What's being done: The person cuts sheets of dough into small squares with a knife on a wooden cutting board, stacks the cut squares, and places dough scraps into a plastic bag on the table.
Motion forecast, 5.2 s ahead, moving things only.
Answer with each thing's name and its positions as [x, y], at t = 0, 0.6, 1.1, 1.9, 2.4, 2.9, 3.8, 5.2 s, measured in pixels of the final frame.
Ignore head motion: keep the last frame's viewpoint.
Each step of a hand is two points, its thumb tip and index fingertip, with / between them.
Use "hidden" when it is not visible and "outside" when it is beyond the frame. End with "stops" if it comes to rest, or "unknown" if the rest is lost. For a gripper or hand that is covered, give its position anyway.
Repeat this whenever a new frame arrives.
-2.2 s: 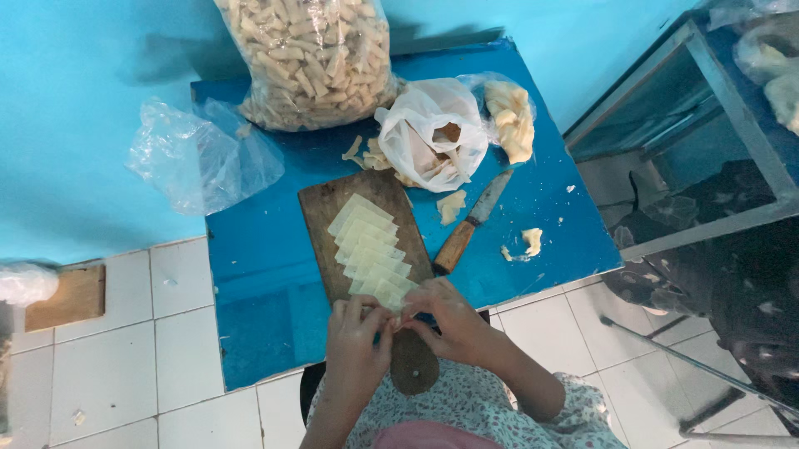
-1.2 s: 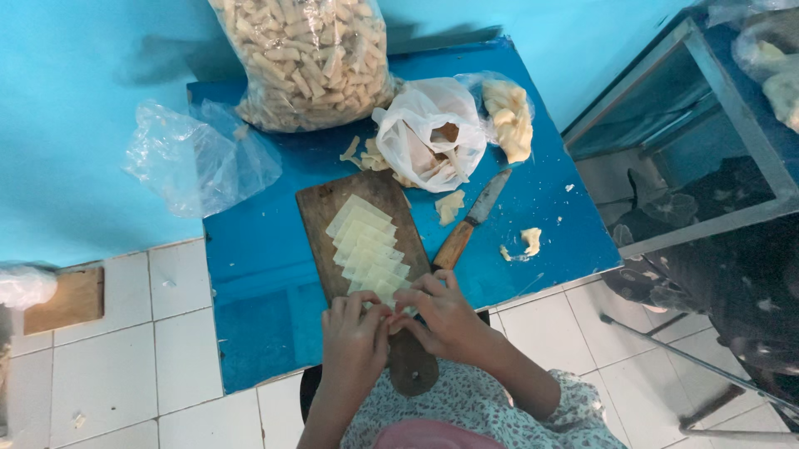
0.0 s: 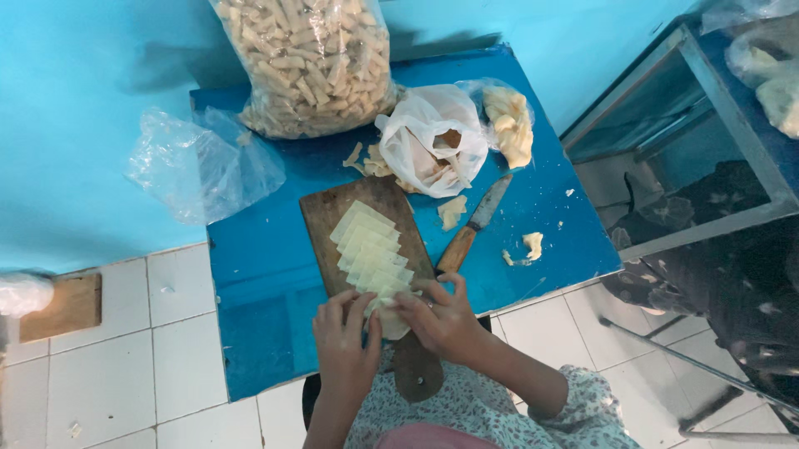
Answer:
small plastic spoon: hidden hidden hidden [442, 166] [466, 160] [443, 240] [418, 295] hidden
small dough roll: [386, 303] [402, 273] hidden hidden hidden hidden hidden hidden
left hand: [375, 316]/[372, 295] [391, 302]/[367, 272] [374, 315]/[356, 299] [379, 332]/[365, 327] [379, 330]/[371, 322] [374, 328]/[362, 313] [378, 325]/[366, 311] [391, 331]/[387, 318]
right hand: [405, 313]/[398, 304] [407, 276]/[410, 229] unknown

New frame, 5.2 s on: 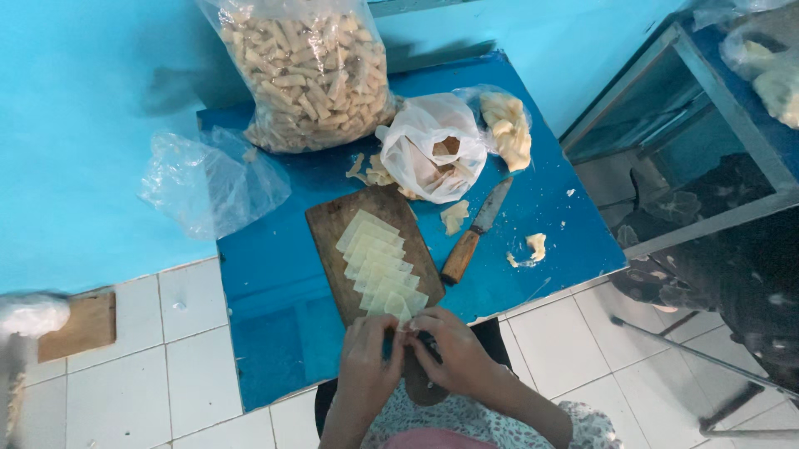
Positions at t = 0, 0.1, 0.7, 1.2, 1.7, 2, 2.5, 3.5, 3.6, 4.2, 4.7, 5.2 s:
square dough wrapper: [403, 328] [407, 328] [406, 323] [402, 320] [398, 318] [395, 316] [389, 312] [382, 295] [390, 279] [399, 15] hidden hidden
left hand: [400, 337]/[395, 324] [399, 342]/[399, 329] [398, 338]/[399, 323] [401, 333]/[396, 323] [395, 326]/[393, 319] [392, 323]/[390, 317] [392, 327]/[388, 314] [376, 311]/[370, 289] [390, 306]/[370, 279] [380, 307]/[357, 287] [379, 321]/[353, 313] [388, 317]/[376, 318]
right hand: [412, 343]/[415, 323] [417, 344]/[417, 325] [415, 334]/[417, 315] [411, 334]/[411, 316] [410, 319]/[403, 293] [406, 324]/[402, 307] [403, 319]/[396, 299] [398, 302]/[392, 288] [400, 289]/[405, 260] [413, 50]/[456, 9] [446, 141]/[458, 103] [466, 160]/[469, 139]

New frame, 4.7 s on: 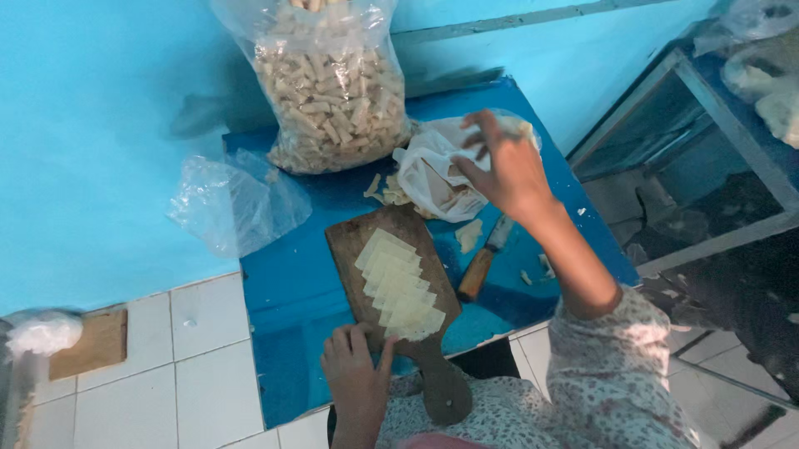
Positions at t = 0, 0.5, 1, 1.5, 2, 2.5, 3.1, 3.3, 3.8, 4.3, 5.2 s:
small plastic spoon: hidden [461, 170] [454, 166] [451, 176] [466, 175] [455, 177] [474, 180] [482, 184] [479, 186] [432, 308] [471, 188]
left hand: [392, 339]/[366, 330] [401, 335]/[389, 335] [399, 331]/[391, 323] [396, 333]/[388, 322] [395, 334]/[384, 321] [393, 337]/[383, 323] [392, 335]/[382, 324] [391, 336]/[382, 324] [391, 338]/[381, 326] [395, 339]/[382, 322] [400, 333]/[395, 322]
right hand: [459, 162]/[470, 126] [476, 180]/[478, 160] [458, 188]/[466, 163] [456, 187]/[469, 166] [497, 168]/[515, 151] [476, 164]/[492, 148] [500, 167]/[513, 152] [507, 170]/[521, 156] [507, 173]/[522, 160] [465, 291]/[478, 276] [499, 188]/[509, 177]

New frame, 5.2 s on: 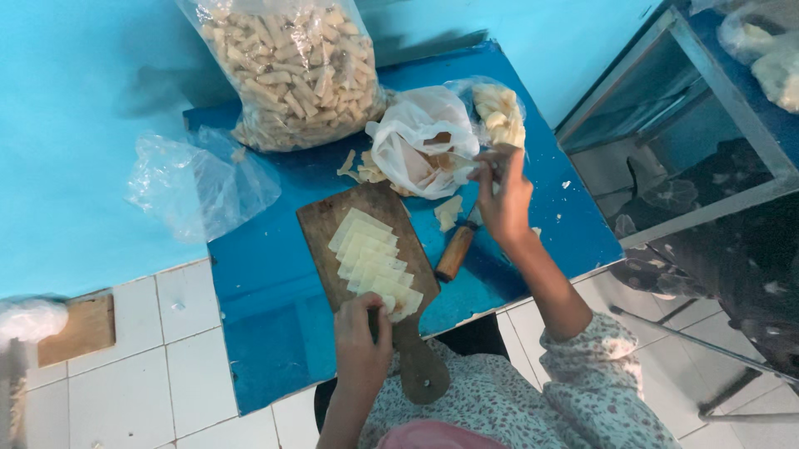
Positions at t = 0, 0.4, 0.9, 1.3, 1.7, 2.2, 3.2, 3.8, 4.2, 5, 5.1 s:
square dough wrapper: [401, 303] [403, 306] [405, 305] [397, 304] [398, 308] [396, 307] [389, 298] [382, 294] [381, 291] [369, 278] [368, 276]
left hand: [384, 313]/[378, 301] [393, 314]/[384, 300] [396, 318]/[395, 306] [394, 316]/[389, 302] [393, 324]/[389, 309] [392, 317]/[391, 306] [388, 308]/[383, 303] [377, 301]/[374, 296] [380, 304]/[374, 295] [371, 287]/[364, 272] [371, 287]/[363, 270]
right hand: [483, 161]/[493, 150] [421, 305]/[425, 274] [424, 306]/[428, 269] [405, 323]/[409, 296] [414, 323]/[409, 309] [405, 319]/[408, 305] [400, 299]/[391, 277] [393, 297]/[386, 279] [394, 296]/[381, 276] [385, 287]/[378, 272] [383, 283]/[377, 266]

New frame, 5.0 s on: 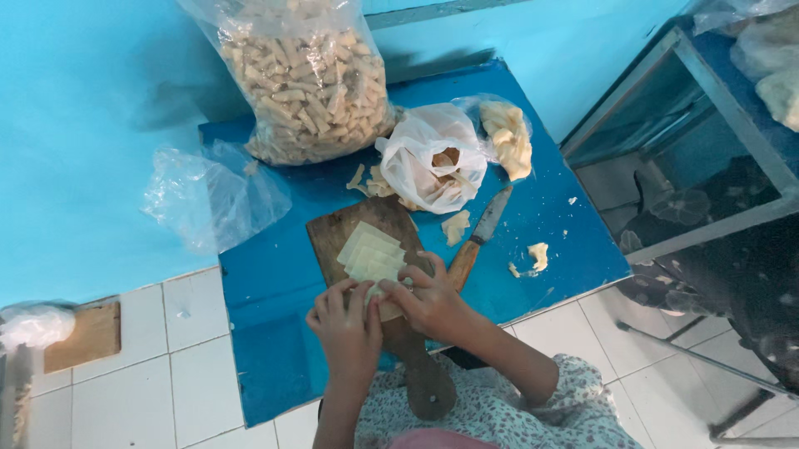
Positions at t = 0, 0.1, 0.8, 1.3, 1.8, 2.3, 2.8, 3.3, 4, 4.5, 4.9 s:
square dough wrapper: [376, 291] [375, 288] [392, 127] hidden hidden hidden hidden hidden hidden hidden hidden
left hand: [376, 300]/[370, 284] [377, 300]/[369, 282] [377, 300]/[347, 275] [381, 317]/[357, 303] [380, 316]/[373, 314] [380, 312]/[372, 304] [376, 314]/[367, 306] [374, 313]/[362, 301] [379, 312]/[369, 300] [385, 313]/[378, 298] [389, 313]/[381, 299]
right hand: [391, 300]/[384, 284] [389, 295]/[383, 279] [409, 144]/[425, 106] [449, 144]/[459, 124] [468, 173]/[473, 157] [457, 154]/[458, 142] [486, 158]/[499, 146] [462, 250]/[473, 232] [453, 280]/[466, 279] [468, 204]/[479, 172] [419, 299]/[416, 267]

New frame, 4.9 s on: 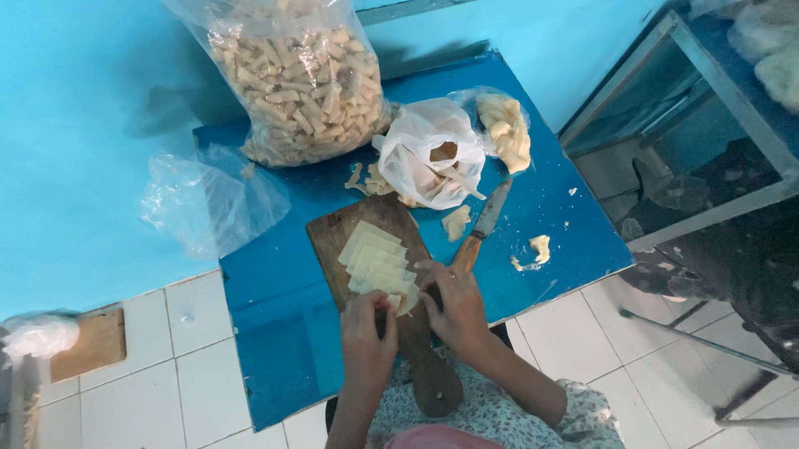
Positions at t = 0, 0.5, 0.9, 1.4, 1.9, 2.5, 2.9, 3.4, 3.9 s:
right hand: [422, 295]/[418, 264] [407, 299]/[411, 274] [408, 311]/[414, 269] [402, 309]/[397, 277] [403, 300]/[396, 275] [398, 297]/[385, 274] [400, 293]/[385, 272] [407, 305]/[393, 281] [403, 304]/[394, 287]

